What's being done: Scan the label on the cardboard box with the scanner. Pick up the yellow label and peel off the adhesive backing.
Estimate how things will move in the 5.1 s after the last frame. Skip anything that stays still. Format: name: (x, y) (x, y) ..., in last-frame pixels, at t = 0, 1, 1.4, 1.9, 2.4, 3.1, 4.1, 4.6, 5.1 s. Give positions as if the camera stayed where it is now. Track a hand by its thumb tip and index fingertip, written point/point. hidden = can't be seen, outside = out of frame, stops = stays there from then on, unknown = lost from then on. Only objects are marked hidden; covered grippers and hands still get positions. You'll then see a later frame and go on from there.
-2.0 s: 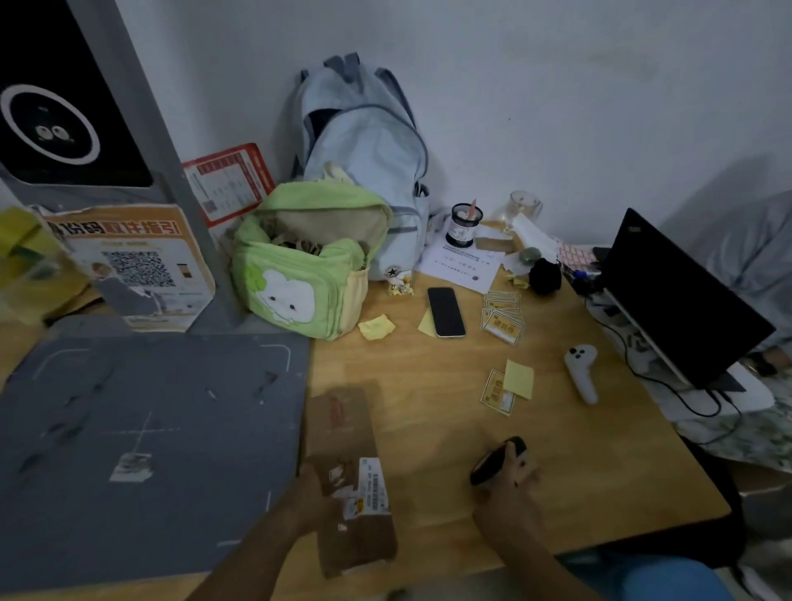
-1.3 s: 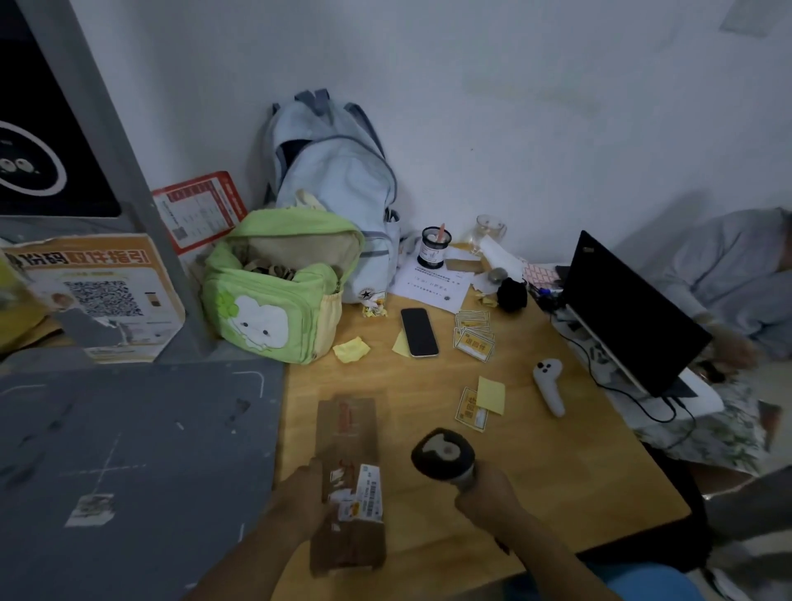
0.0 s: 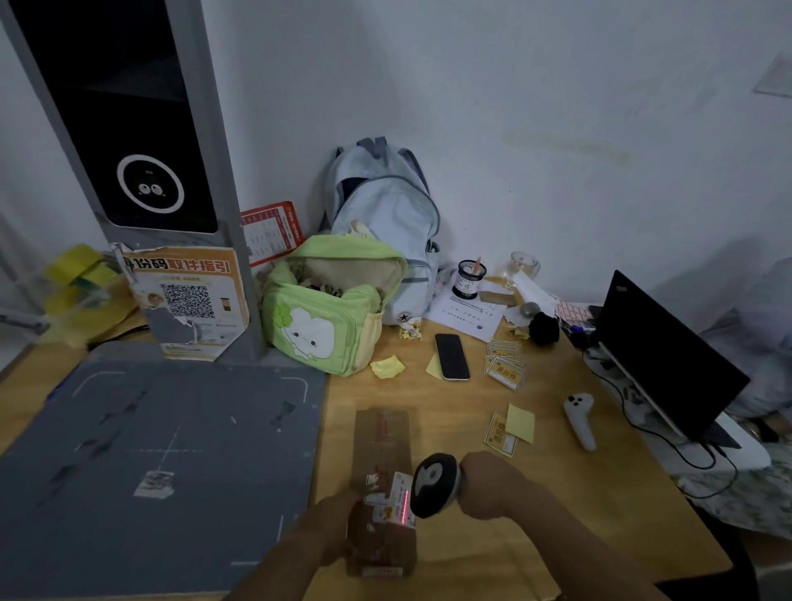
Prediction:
brown cardboard box: (381, 492) (384, 485) (386, 483) (399, 427) stops
handheld barcode scanner: (445, 485) (474, 510) (466, 524) (470, 530) stops
yellow printed return label: (500, 435) (500, 435) (500, 435) (500, 435) (500, 435) (500, 435) (504, 446) (504, 454) (456, 384)
left hand: (359, 541)/(360, 492) (361, 521)/(364, 482) (352, 540)/(364, 477) (367, 484)/(363, 470) (380, 360)/(373, 355) (453, 388)/(450, 388) (463, 410)/(458, 416) (450, 408)/(443, 412) (420, 384)/(411, 382)
right hand: (469, 490)/(476, 495) (465, 531)/(471, 514) (465, 544)/(468, 512) (478, 455)/(477, 413) (519, 350)/(514, 332) (538, 380)/(537, 386) (504, 418)/(500, 424) (504, 422)/(500, 425) (472, 372)/(467, 374)

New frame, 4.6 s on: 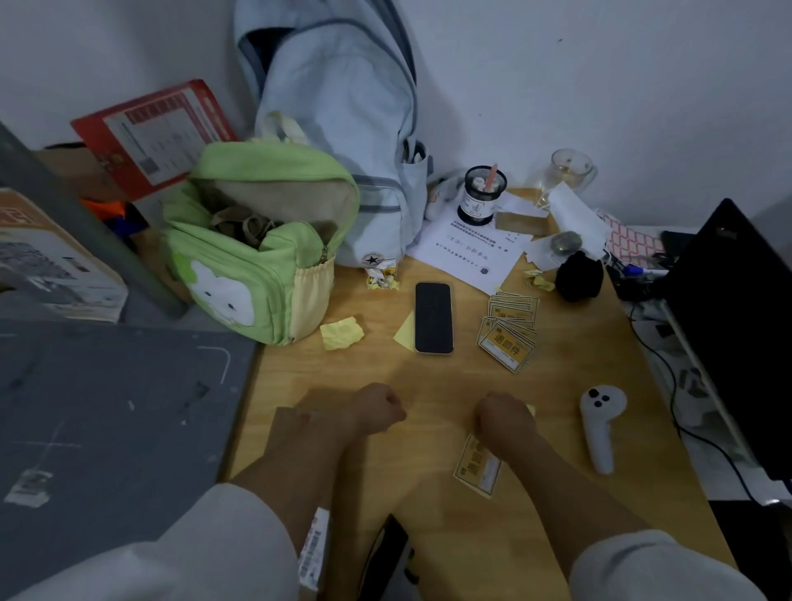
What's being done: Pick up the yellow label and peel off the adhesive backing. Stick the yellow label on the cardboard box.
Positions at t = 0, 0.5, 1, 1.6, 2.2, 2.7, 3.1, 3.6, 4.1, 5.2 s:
yellow printed return label: (479, 463) (410, 386) (307, 303) outside hidden hidden hidden hidden hidden (276, 328)
pale yellow backing paper: hidden hidden hidden hidden hidden hidden outside outside outside (450, 304)
left hand: (405, 410)/(400, 407) (351, 389)/(347, 379) (239, 294)/(237, 306) outside/(58, 284) unknown
right hand: (486, 422)/(482, 422) (436, 370)/(429, 371) (350, 271)/(345, 266) (135, 176)/(112, 163) unknown

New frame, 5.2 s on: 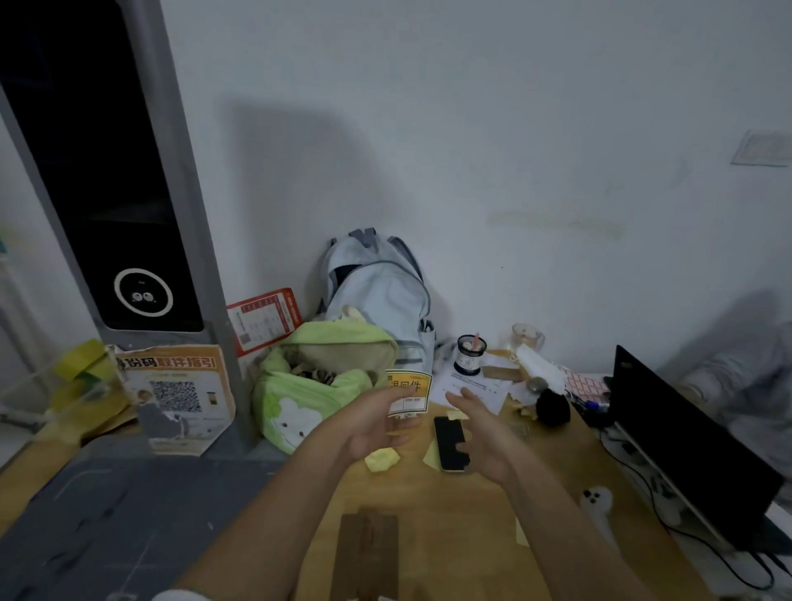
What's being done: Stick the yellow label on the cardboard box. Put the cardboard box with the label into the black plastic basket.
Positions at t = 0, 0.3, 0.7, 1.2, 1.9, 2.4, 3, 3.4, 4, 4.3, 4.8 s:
brown cardboard box: (366, 561) (366, 561) (366, 561) (366, 561) (366, 561) (355, 557) (365, 514) (410, 399) (579, 260) (740, 327) hidden
yellow printed return label: (407, 393) (401, 397) (400, 402) (385, 431) (373, 551) (373, 565) (373, 530) (416, 380) (606, 224) outside hidden
left hand: (419, 388)/(424, 394) (412, 390)/(419, 399) (390, 400)/(395, 397) (371, 437)/(372, 430) (359, 552)/(357, 548) (365, 575)/(333, 560) (358, 536)/(349, 552) (395, 386)/(388, 388) (566, 232)/(548, 221) (726, 282)/(698, 263) unknown
right hand: (442, 395)/(454, 393) (419, 404)/(417, 409) (413, 409)/(419, 416) (399, 446)/(398, 448) (377, 554)/(392, 575) (360, 566)/(411, 556) (383, 540)/(384, 538) (420, 392)/(425, 383) (611, 243)/(636, 244) outside unknown

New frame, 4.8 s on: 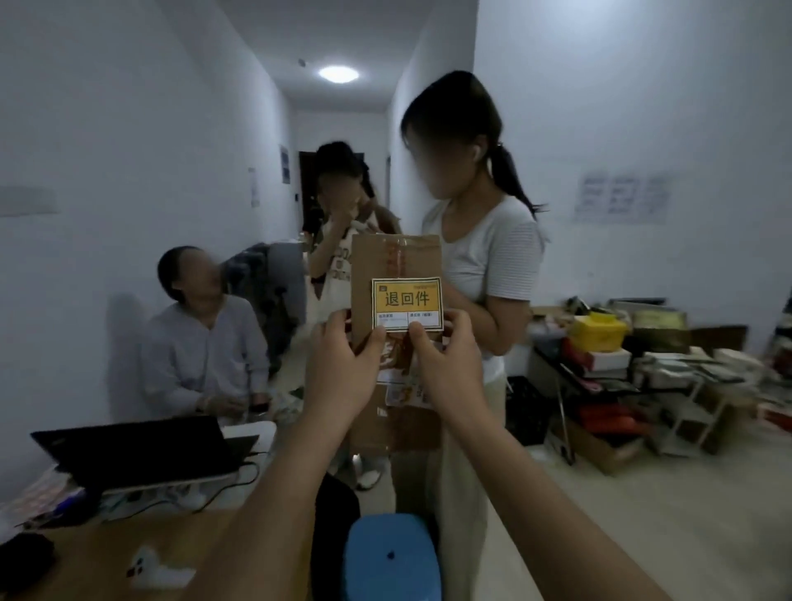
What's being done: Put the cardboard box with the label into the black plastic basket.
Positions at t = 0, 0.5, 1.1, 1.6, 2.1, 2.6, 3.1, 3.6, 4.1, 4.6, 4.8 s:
brown cardboard box: (396, 342) (583, 350) (712, 337) (700, 324) (655, 297) (621, 285) (626, 274) (607, 276) (593, 267) (598, 238) (592, 237)
yellow printed return label: (407, 305) (601, 311) (724, 301) (713, 294) (668, 275) (625, 266) (625, 257) (607, 261) (596, 254) (602, 226) (595, 226)
left hand: (381, 322)/(366, 314) (578, 328)/(553, 316) (710, 318)/(677, 307) (698, 305)/(673, 299) (652, 281)/(632, 274) (615, 275)/(599, 273) (619, 266)/(604, 266) (603, 266)/(584, 267) (590, 258)/(578, 257) (594, 232)/(581, 227) (590, 231)/(576, 229)
right hand: (415, 320)/(425, 316) (611, 327)/(622, 323) (739, 313)/(733, 313) (723, 302)/(721, 302) (673, 283)/(679, 283) (632, 270)/(633, 271) (631, 262)/(634, 260) (611, 265)/(611, 265) (599, 258)/(602, 258) (606, 231)/(606, 231) (599, 229)/(598, 230)

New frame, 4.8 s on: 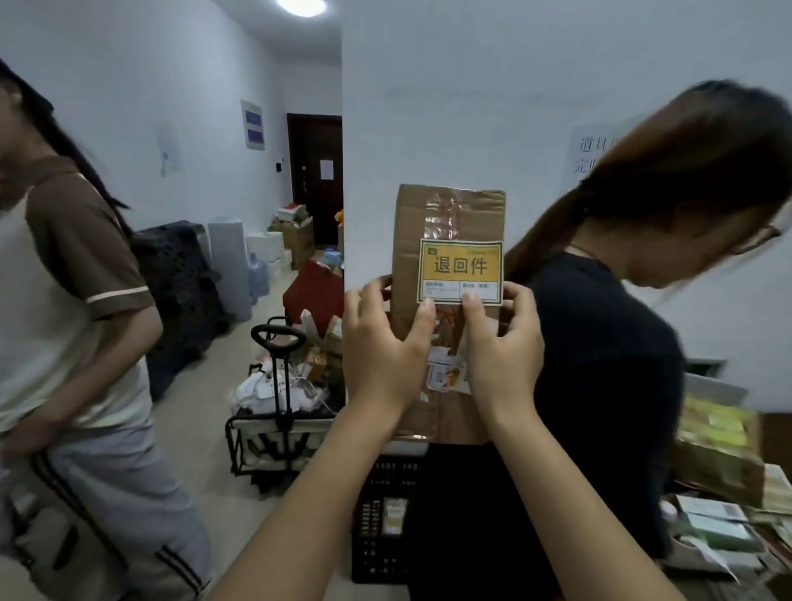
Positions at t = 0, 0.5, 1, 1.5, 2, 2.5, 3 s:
brown cardboard box: (445, 313) (445, 299) (434, 304) (419, 340) (407, 409) (400, 459) (400, 472)
yellow printed return label: (460, 273) (455, 270) (440, 287) (422, 332) (410, 405) (403, 452) (404, 465)
left hand: (429, 295)/(401, 277) (434, 283)/(421, 275) (428, 292)/(419, 287) (415, 333)/(409, 333) (403, 411)/(395, 407) (400, 460)/(395, 460) (400, 470)/(399, 471)
right hand: (471, 289)/(484, 284) (461, 280)/(472, 280) (443, 290)/(452, 292) (426, 336)/(432, 332) (411, 416)/(418, 406) (401, 469)/(410, 449) (403, 484)/(407, 468)

